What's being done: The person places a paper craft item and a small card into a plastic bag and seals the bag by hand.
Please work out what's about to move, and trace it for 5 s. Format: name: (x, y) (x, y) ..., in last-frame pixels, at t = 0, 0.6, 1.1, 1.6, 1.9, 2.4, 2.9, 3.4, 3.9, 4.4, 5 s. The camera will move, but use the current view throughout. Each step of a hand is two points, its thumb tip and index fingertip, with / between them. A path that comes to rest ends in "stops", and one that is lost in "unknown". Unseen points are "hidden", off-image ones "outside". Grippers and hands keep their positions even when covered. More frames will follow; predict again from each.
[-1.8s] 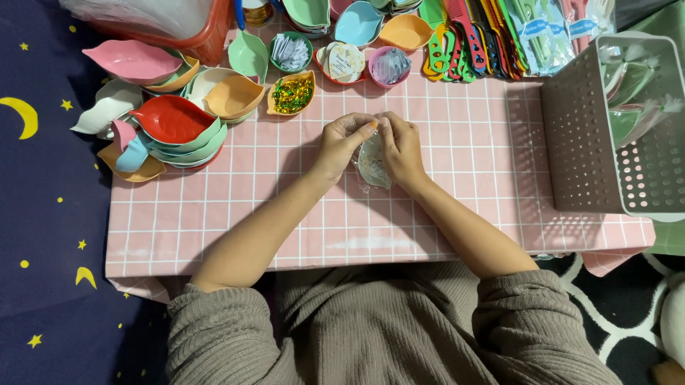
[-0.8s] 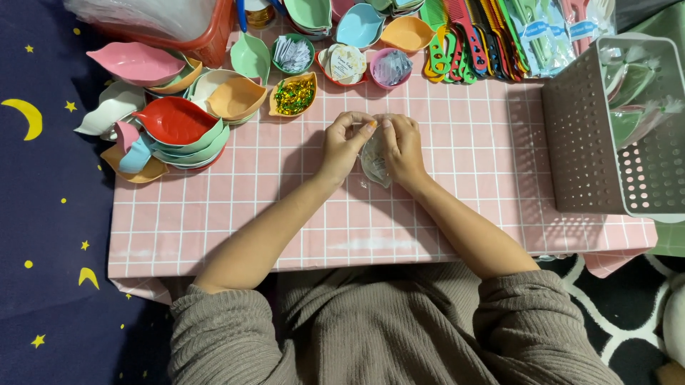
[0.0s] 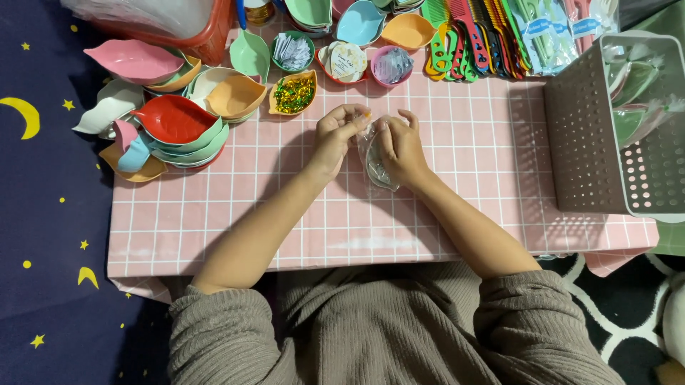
left hand: (371, 115)/(369, 110) (377, 128)/(378, 121) (378, 121)/(374, 112) (377, 121)/(375, 119) (373, 118)/(373, 116) (375, 123)/(373, 116) (375, 125)/(376, 118) (368, 124)/(372, 117) (296, 96)/(303, 95) (294, 99)/(300, 100) (324, 97)/(333, 96)
right hand: (382, 125)/(376, 134) (374, 132)/(365, 135) (382, 125)/(376, 132) (375, 128)/(370, 130) (373, 130)/(368, 132) (367, 136)/(366, 130) (369, 138)/(365, 136) (376, 128)/(372, 138) stops

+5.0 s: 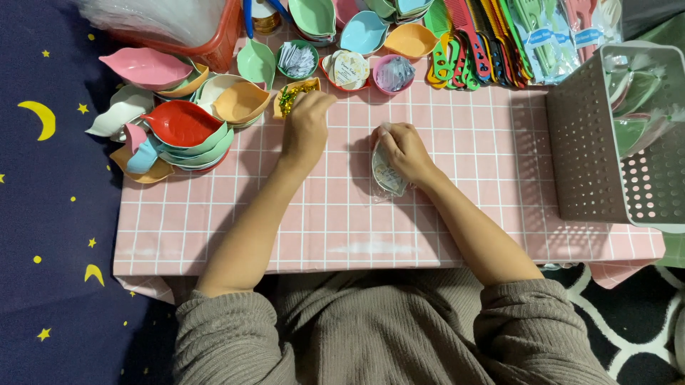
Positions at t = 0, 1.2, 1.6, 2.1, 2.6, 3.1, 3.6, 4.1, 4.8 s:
white leaf dish in clear bag: (387, 172) (381, 183) (383, 178) (386, 166) (381, 167) (381, 164) (383, 174) (375, 182) (370, 177)
gold twist tie: (324, 97) (366, 157) (366, 151) (371, 141) (372, 133) (371, 135) (374, 143) (372, 151) (370, 143)
left hand: (327, 103)/(335, 103) (373, 160)/(382, 146) (374, 154)/(376, 144) (372, 143)/(373, 135) (368, 136)/(373, 130) (367, 134)/(363, 116) (371, 141)/(364, 120) (368, 153)/(363, 125) (367, 144)/(365, 123)
right hand: (378, 129)/(372, 139) (363, 158)/(370, 101) (364, 156)/(366, 107) (372, 139)/(377, 136) (373, 135)/(377, 137) (376, 134)/(375, 135) (371, 146)/(375, 135) (365, 154)/(365, 143) (365, 147)/(369, 143)

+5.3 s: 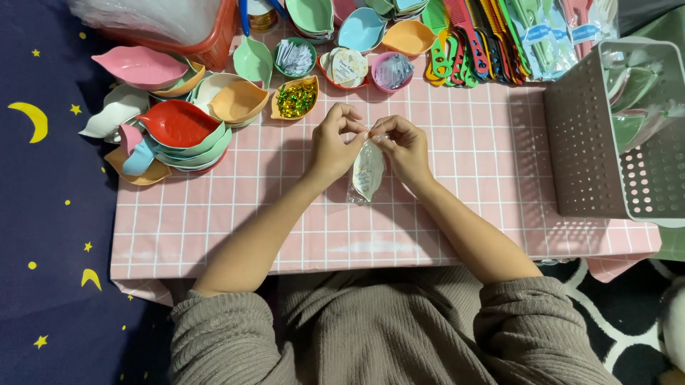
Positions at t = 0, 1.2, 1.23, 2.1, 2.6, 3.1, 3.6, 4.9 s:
white leaf dish in clear bag: (367, 169) (381, 169) (381, 169) (374, 163) (372, 162) (382, 159) (382, 156) (368, 166)
left hand: (364, 135)/(358, 120) (374, 142)/(366, 124) (376, 143)/(367, 124) (369, 135)/(358, 115) (366, 136)/(357, 120) (383, 153)/(386, 139) (380, 163)/(383, 140) (366, 129)/(362, 128)
right hand: (368, 136)/(372, 134) (380, 131)/(384, 121) (381, 131)/(385, 121) (377, 122)/(379, 117) (375, 125)/(380, 120) (383, 121)/(386, 119) (382, 121)/(383, 120) (367, 131)/(369, 115)

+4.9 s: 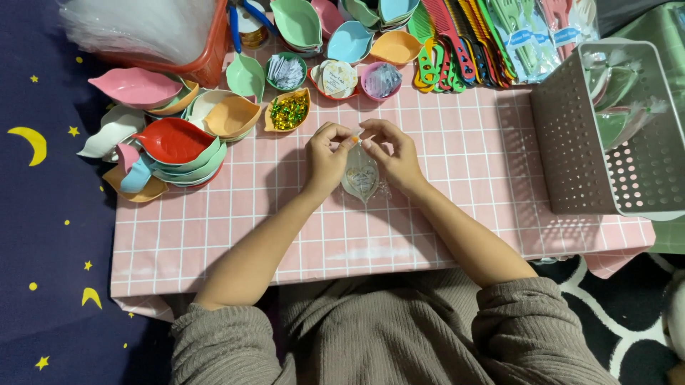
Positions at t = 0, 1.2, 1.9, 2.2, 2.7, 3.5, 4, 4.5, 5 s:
white leaf dish in clear bag: (361, 174) outside (606, 110) (610, 127) stops
clear plastic bag: hidden hidden hidden hidden hidden hidden hidden outside (239, 74)
left hand: (357, 138)/(354, 138) (378, 158)/(374, 133) (376, 158)/(371, 126) (372, 156)/(366, 123) (367, 156)/(364, 120) (239, 81)/(238, 72) (145, 44)/(136, 47) outside (239, 51)/(228, 50)
right hand: (358, 141)/(360, 125) outside (606, 122)/(605, 111) (626, 86)/(655, 77) (395, 169)/(402, 131) (367, 153)/(377, 120) stops

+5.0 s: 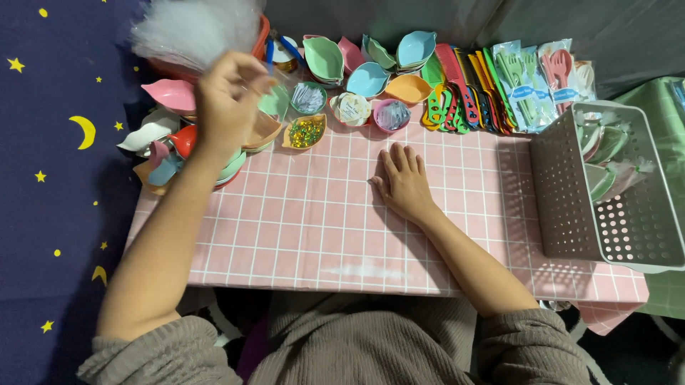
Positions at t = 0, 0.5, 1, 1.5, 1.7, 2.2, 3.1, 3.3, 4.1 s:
clear plastic bag: (270, 94) (364, 211) (367, 207) (377, 215) (366, 215) (360, 217) (354, 214) (355, 215) (372, 223)
orange leaf dish: (262, 128) (262, 128) (262, 128) (262, 128) (262, 128) (262, 128) (295, 141) (317, 136) (354, 164)
left hand: (273, 76)/(264, 75) (365, 173)/(362, 163) (359, 173)/(358, 164) (364, 176)/(355, 185) (359, 165)/(349, 181) (354, 164)/(350, 170) (292, 124)/(290, 131) (306, 135)/(306, 124) (345, 168)/(347, 147)
right hand: (375, 177)/(383, 150) (368, 184)/(370, 151) (375, 174)/(376, 155) (378, 170)/(381, 176) (374, 174)/(379, 185) (378, 175)/(382, 186) (374, 174)/(376, 185) (374, 176)/(376, 187) (372, 182)/(371, 183)

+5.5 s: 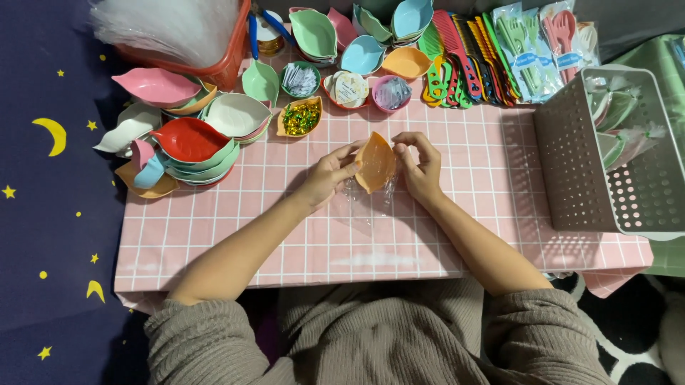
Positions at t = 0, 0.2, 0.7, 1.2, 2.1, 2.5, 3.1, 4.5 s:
clear plastic bag: (369, 198) (353, 186) (348, 176) (352, 175) (353, 176) (354, 175) (355, 174) (395, 184)
orange leaf dish: (374, 163) (361, 151) (352, 141) (352, 140) (351, 139) (350, 139) (349, 138) (395, 149)
small heart-shaped card: (348, 87) (348, 87) (348, 87) (348, 84) (344, 102) (346, 110) (347, 128) (399, 148)
left hand: (364, 162)/(365, 140) (349, 151)/(349, 131) (340, 147)/(335, 126) (341, 148)/(334, 126) (345, 146)/(333, 119) (348, 149)/(333, 118) (341, 145)/(329, 116) (390, 158)/(387, 124)
right hand: (397, 142)/(394, 140) (397, 121)/(395, 120) (358, 89)/(363, 80) (354, 86)/(361, 85) (346, 97)/(353, 91) (351, 106)/(351, 98) (345, 115)/(345, 109) (414, 137)/(412, 132)

